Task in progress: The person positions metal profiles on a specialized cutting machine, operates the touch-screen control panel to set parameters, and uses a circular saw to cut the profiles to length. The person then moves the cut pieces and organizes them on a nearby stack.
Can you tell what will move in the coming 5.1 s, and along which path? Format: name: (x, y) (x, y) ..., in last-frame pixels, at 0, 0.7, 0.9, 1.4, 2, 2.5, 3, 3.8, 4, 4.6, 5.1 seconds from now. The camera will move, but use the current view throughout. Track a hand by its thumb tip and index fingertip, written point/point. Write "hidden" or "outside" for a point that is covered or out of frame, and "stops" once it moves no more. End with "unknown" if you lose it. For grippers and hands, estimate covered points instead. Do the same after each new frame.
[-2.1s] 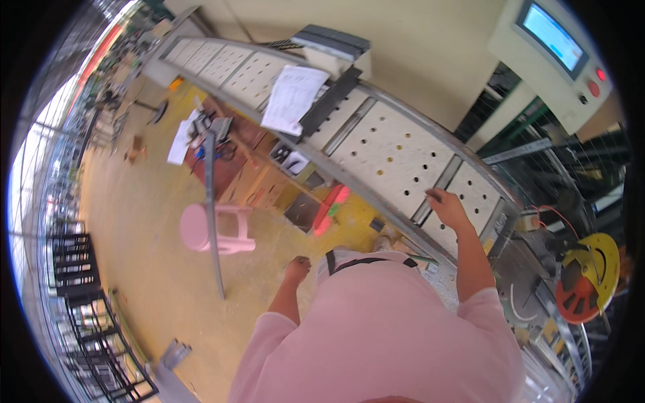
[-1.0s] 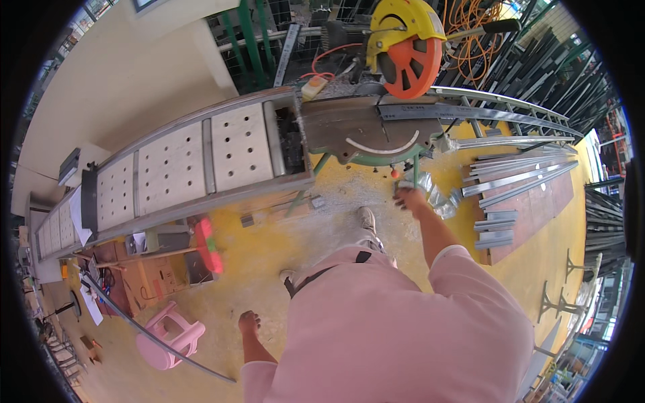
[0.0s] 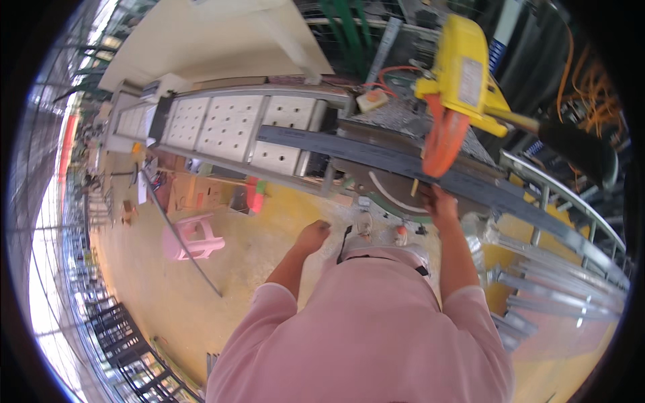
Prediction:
yellow and orange circular saw head: (457, 89) (457, 89) (457, 89) (457, 89) (457, 89) (444, 94) (444, 133) (459, 98) (459, 91) stops
long dark gray metal profile: (453, 181) (390, 149) (383, 146) (411, 158) (417, 161) (403, 158) (477, 181) (479, 205) stops
shorter dark gray metal profile: hidden hidden hidden hidden hidden hidden hidden (287, 139) (263, 152) (232, 159) (213, 167)
left hand: (327, 233)/(326, 227) (312, 242)/(311, 241) (321, 230)/(321, 228) (337, 202)/(338, 201) (359, 152)/(361, 159) (357, 146)/(360, 152) (351, 145)/(354, 150) (336, 154)/(335, 155) (335, 174)/(333, 174) (291, 172)/(292, 177) (264, 165)/(267, 164)
right hand: (442, 190)/(438, 190) (489, 195)/(484, 194) (493, 197)/(488, 193) (475, 194)/(477, 197) (490, 190)/(484, 189) (601, 202)/(564, 127) (412, 274)/(411, 276) (521, 210)/(543, 183) (480, 209)/(523, 180) (409, 239)/(411, 216) (361, 206)/(364, 184)

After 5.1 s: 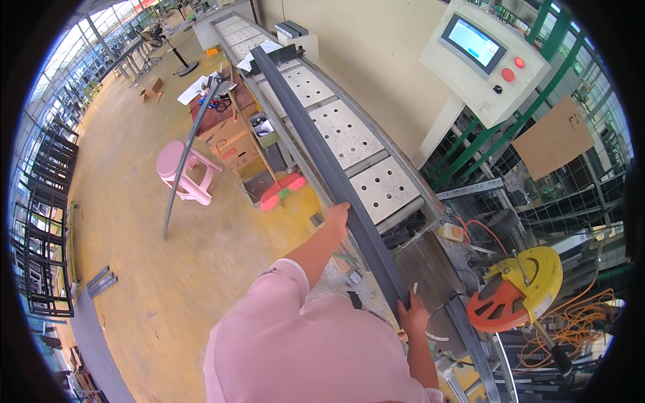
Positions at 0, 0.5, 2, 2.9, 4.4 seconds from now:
long dark gray metal profile: (479, 358) (479, 358) (440, 268) (467, 283) (503, 361)
shorter dark gray metal profile: (333, 176) (343, 181) (368, 196) stops
left hand: (352, 206)/(351, 206) (349, 218)/(350, 219) (413, 262)/(412, 265) (408, 249)/(407, 254) (402, 262)/(397, 259)
right hand: (400, 303)/(413, 290) (414, 321)/(412, 322) (463, 348)/(461, 344) (533, 347)/(530, 338) (505, 374)/(520, 362)

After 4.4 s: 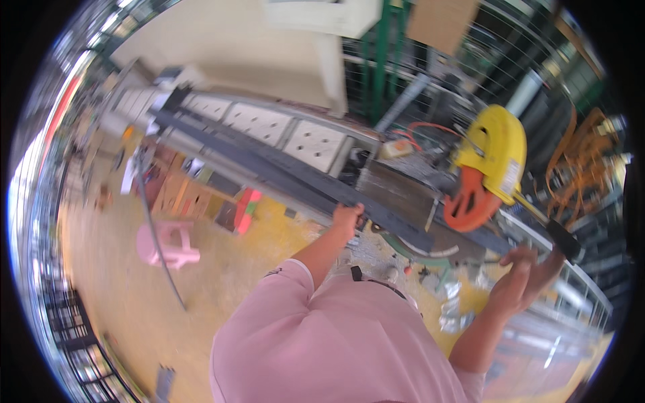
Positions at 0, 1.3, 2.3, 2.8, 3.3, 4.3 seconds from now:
yellow and orange circular saw head: (488, 164) (488, 164) (488, 164) (488, 164) (488, 164) (516, 169)
long dark gray metal profile: (504, 248) (504, 248) (467, 218) (425, 195) (399, 182) (360, 173)
shorter dark gray metal profile: (297, 169) (271, 174) (246, 164) stops
left hand: (363, 204)/(357, 204) (293, 197)/(291, 202) (370, 212)/(369, 216) (365, 195)/(365, 199) (367, 188)/(366, 191) (374, 188)/(374, 192)
right hand: (515, 260)/(529, 235) (416, 252)/(418, 247) (470, 242)/(465, 245) (468, 239)/(464, 241) (471, 239)/(468, 239) (570, 251)/(550, 217)

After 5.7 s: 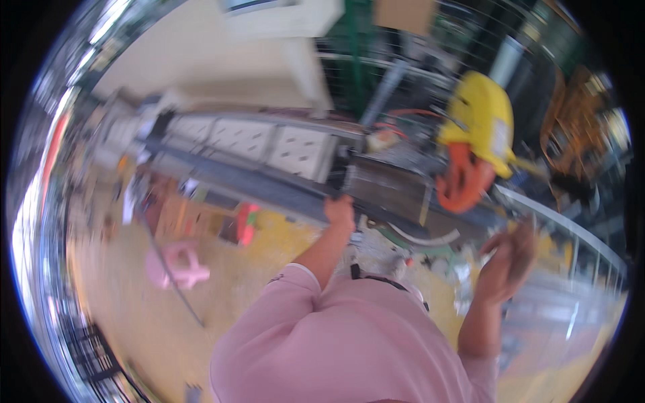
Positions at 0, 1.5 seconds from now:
left hand: (347, 198)/(342, 195) (263, 201)/(261, 198)
right hand: (486, 243)/(498, 217) (388, 230)/(391, 221)

